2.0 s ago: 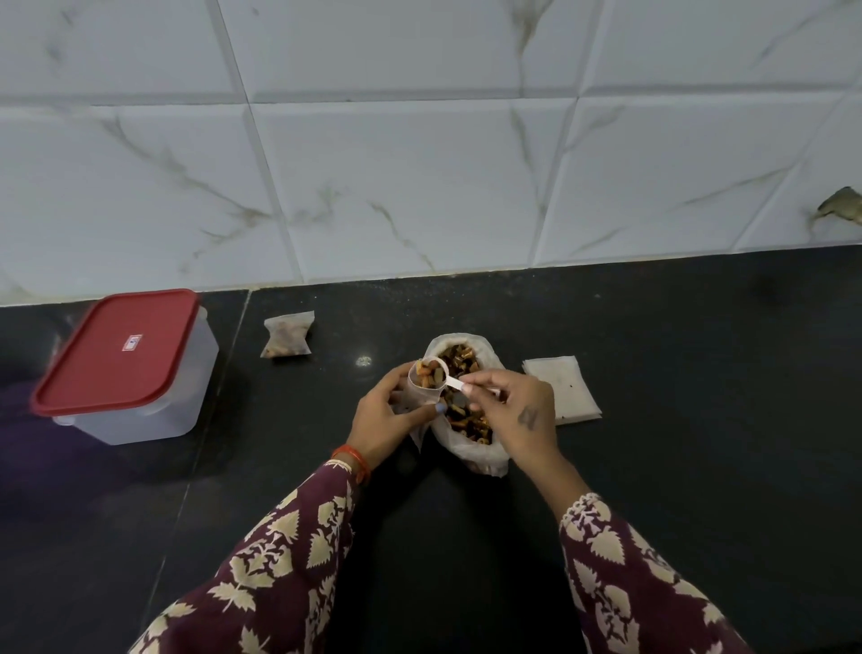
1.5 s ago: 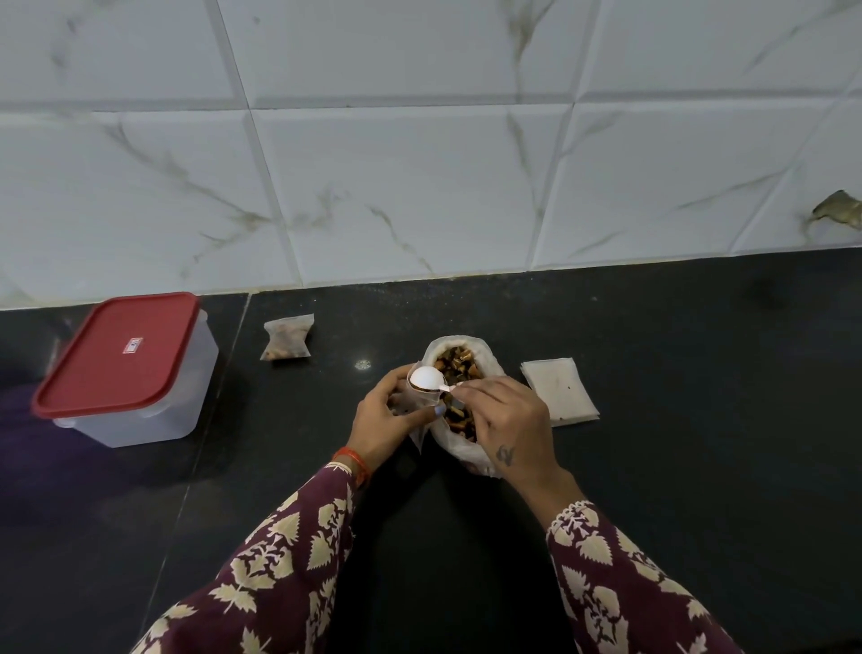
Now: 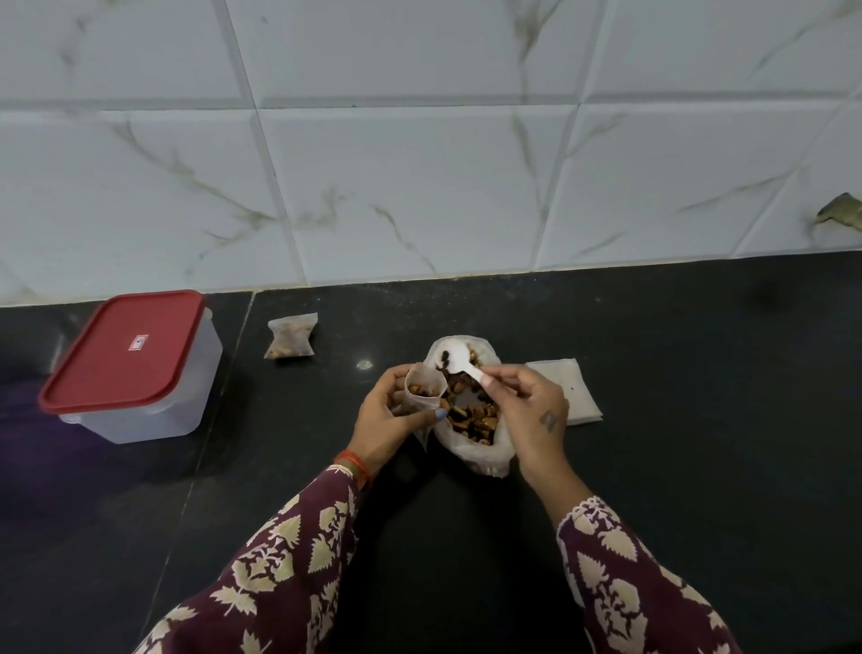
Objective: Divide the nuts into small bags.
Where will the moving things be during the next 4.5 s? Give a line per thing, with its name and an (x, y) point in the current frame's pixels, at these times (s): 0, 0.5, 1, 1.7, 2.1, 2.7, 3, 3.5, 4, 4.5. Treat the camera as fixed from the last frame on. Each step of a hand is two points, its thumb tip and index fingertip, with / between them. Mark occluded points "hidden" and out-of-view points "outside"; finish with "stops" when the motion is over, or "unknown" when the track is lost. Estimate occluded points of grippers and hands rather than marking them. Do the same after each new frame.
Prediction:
white plastic measuring spoon: (469, 367) (479, 407) hidden hidden hidden hidden hidden hidden hidden hidden
small translucent zip bag: (422, 392) (420, 397) (415, 406) (405, 404) (408, 397) (408, 401) (406, 404) stops
left hand: (446, 415)/(427, 372) (447, 419)/(425, 374) (405, 385)/(405, 376) (384, 374)/(391, 369) (383, 369)/(390, 363) (386, 365)/(394, 366) (392, 366)/(400, 367) (390, 367)/(397, 369) stops
right hand: (483, 377)/(482, 366) (473, 393)/(484, 380) (437, 380)/(436, 375) (408, 373)/(405, 373) (409, 366)/(403, 368) (397, 363)/(401, 366) (398, 370)/(395, 374) (420, 368)/(417, 371) (406, 367)/(408, 373) (417, 371)/(417, 373)

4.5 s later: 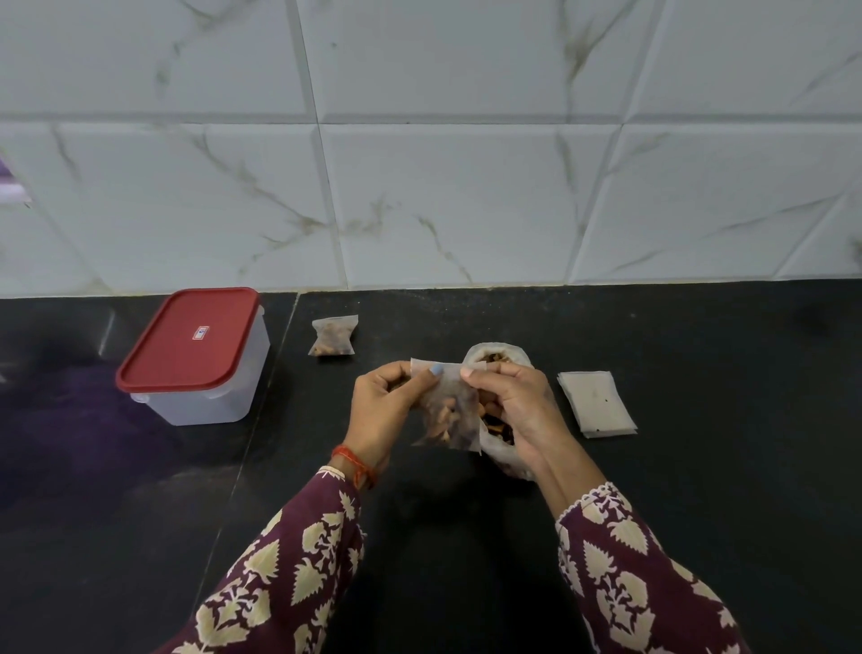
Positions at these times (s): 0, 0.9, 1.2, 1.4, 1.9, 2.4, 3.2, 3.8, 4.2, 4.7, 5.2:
small translucent zip bag: (446, 406) (414, 409) (385, 434) (362, 423) (334, 357) stops
small translucent zip bag: (597, 403) (597, 403) (597, 403) (597, 403) (597, 403) (597, 403) (597, 403) (596, 390) (591, 362) (482, 380) (463, 395)
left hand: (433, 371)/(441, 373) (386, 380)/(398, 386) (347, 394)/(362, 407) (320, 373)/(339, 393) (291, 303)/(315, 329) (326, 320)/(330, 336) (608, 407)/(559, 356) (610, 407)/(571, 378) (581, 361)/(563, 363) (517, 380)/(481, 362) (499, 423)/(459, 349)
right hand: (461, 371)/(460, 374) (450, 384)/(438, 373) (406, 419)/(404, 406) (380, 394)/(376, 397) (348, 309)/(341, 335) (370, 320)/(373, 328) (609, 396)/(639, 366) (611, 398)/(628, 379) (597, 374)/(623, 352) (501, 405)/(499, 373) (475, 379)/(469, 369)

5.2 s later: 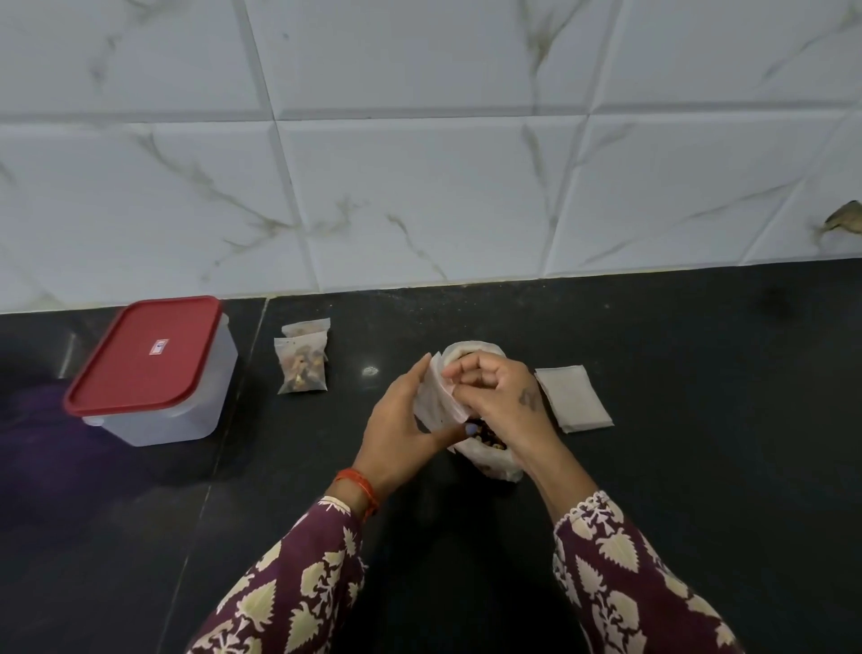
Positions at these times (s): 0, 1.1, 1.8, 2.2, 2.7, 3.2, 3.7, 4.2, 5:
white plastic measuring spoon: hidden (499, 416) (509, 410) (503, 414) (493, 414) (493, 412) (498, 382) (489, 389) (485, 396)
small translucent zip bag: (438, 399) (429, 418) (438, 425) (442, 426) (447, 424) (443, 422) (441, 402) (436, 412) (439, 413)
left hand: (475, 427)/(432, 352) (453, 442)/(432, 379) (456, 450)/(437, 389) (460, 453)/(443, 390) (462, 449)/(446, 388) (461, 445)/(441, 385) (464, 423)/(443, 366) (456, 429)/(436, 380) (460, 429)/(439, 380)
right hand: (449, 383)/(442, 373) (506, 408)/(506, 398) (515, 411)/(513, 406) (509, 419)/(512, 426) (489, 414)/(494, 419) (497, 411)/(494, 416) (506, 386)/(501, 388) (495, 384)/(493, 392) (493, 392)/(488, 402)

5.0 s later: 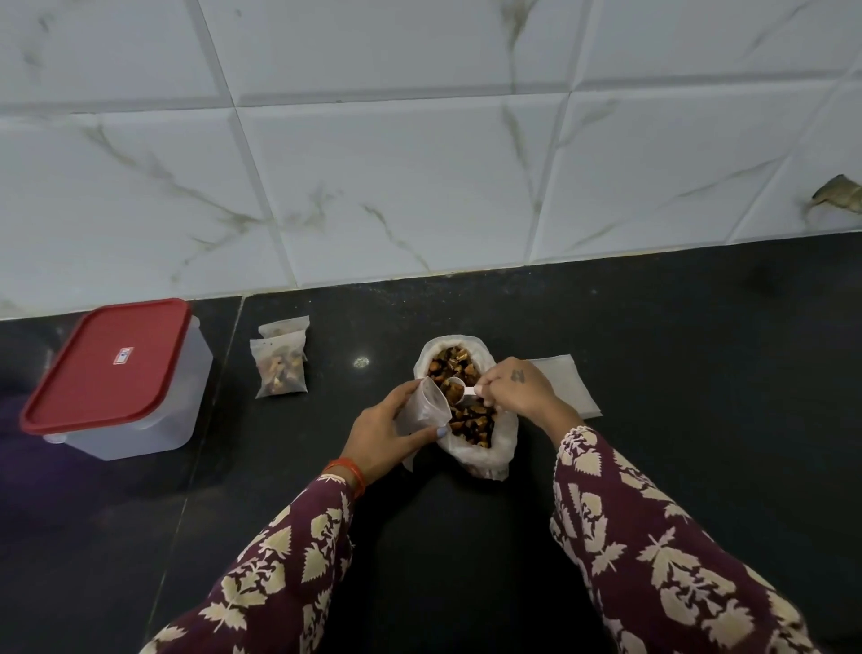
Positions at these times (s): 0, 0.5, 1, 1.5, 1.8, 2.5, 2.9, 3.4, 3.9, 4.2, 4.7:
white plastic measuring spoon: (470, 391) (483, 380) (453, 386) (442, 406) (443, 406) (452, 402) (487, 372) (466, 386) (471, 385) (470, 387) (469, 402)
left hand: (444, 428)/(422, 378) (438, 423)/(418, 375) (441, 408)/(425, 364) (443, 420)/(428, 376) (451, 419)/(429, 372) (453, 421)/(426, 373) (432, 415)/(411, 372) (450, 424)/(415, 372) (453, 430)/(419, 372) (452, 434)/(420, 373) (455, 438)/(428, 376)
right hand: (478, 387)/(473, 398) (494, 379)/(485, 386) (462, 385)/(455, 384) (459, 410)/(450, 398) (461, 411)/(450, 398) (463, 403)/(454, 390) (500, 379)/(491, 363) (481, 392)/(468, 384) (487, 382)/(471, 369) (484, 387)/(469, 376) (483, 399)/(475, 401)

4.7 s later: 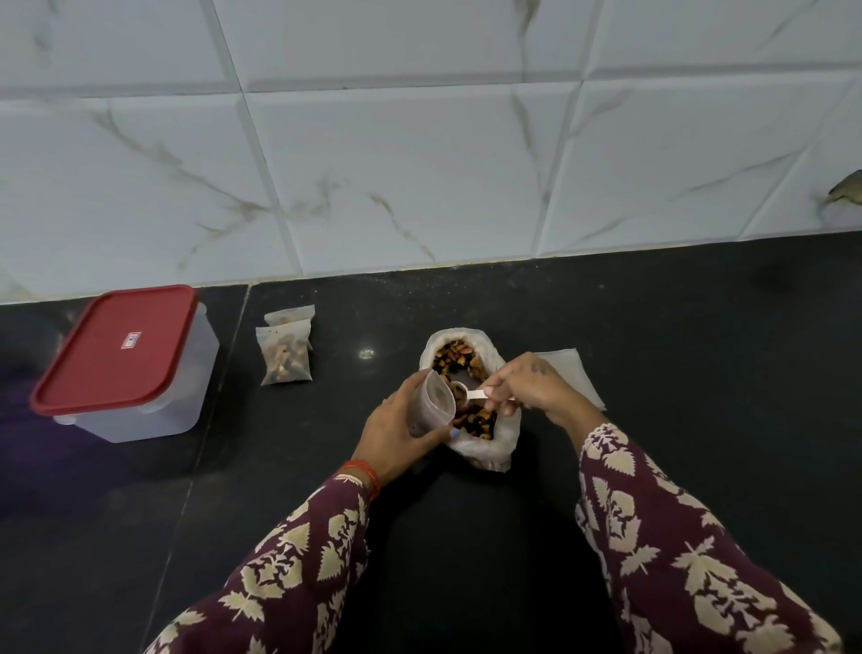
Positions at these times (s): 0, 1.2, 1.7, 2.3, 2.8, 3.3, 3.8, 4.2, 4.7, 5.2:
white plastic measuring spoon: (473, 394) (461, 375) (440, 385) (484, 366) (458, 379) (490, 384) (476, 391) (478, 397) (480, 394) (481, 371)
right hand: (487, 391)/(479, 393) (477, 380)/(469, 369) (467, 398)/(455, 385) (496, 373)/(489, 370) (471, 378)/(455, 364) (499, 380)/(489, 372) (484, 392)/(476, 390) (492, 397)/(486, 396) (492, 399)/(488, 397) (497, 374)/(491, 370)

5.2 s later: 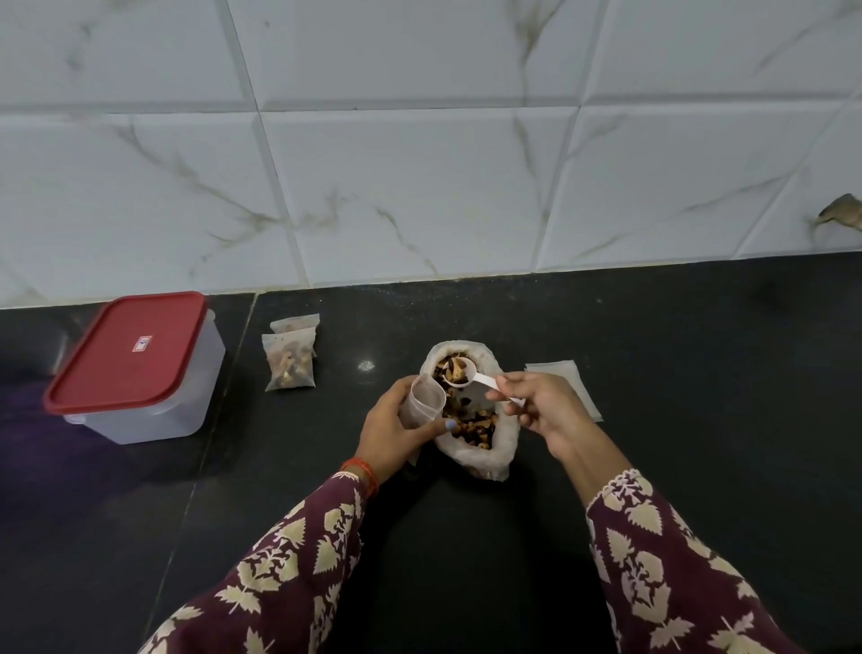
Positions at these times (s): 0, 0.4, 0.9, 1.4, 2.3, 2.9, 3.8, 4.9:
white plastic measuring spoon: (481, 379) (439, 398) (454, 388) (459, 379) (487, 408) (481, 410) (477, 413) (439, 407)
left hand: (457, 422)/(429, 377) (450, 419)/(426, 379) (450, 429)/(426, 384) (444, 425)/(421, 382) (447, 450)/(423, 379) (455, 451)/(429, 380) (454, 448)/(431, 380) (443, 426)/(427, 385)
right hand: (497, 382)/(491, 378) (463, 409)/(450, 395) (471, 398)/(465, 381) (472, 379)/(461, 368) (497, 404)/(489, 402) (494, 413)/(485, 412) (488, 417)/(484, 417) (456, 412)/(442, 407)

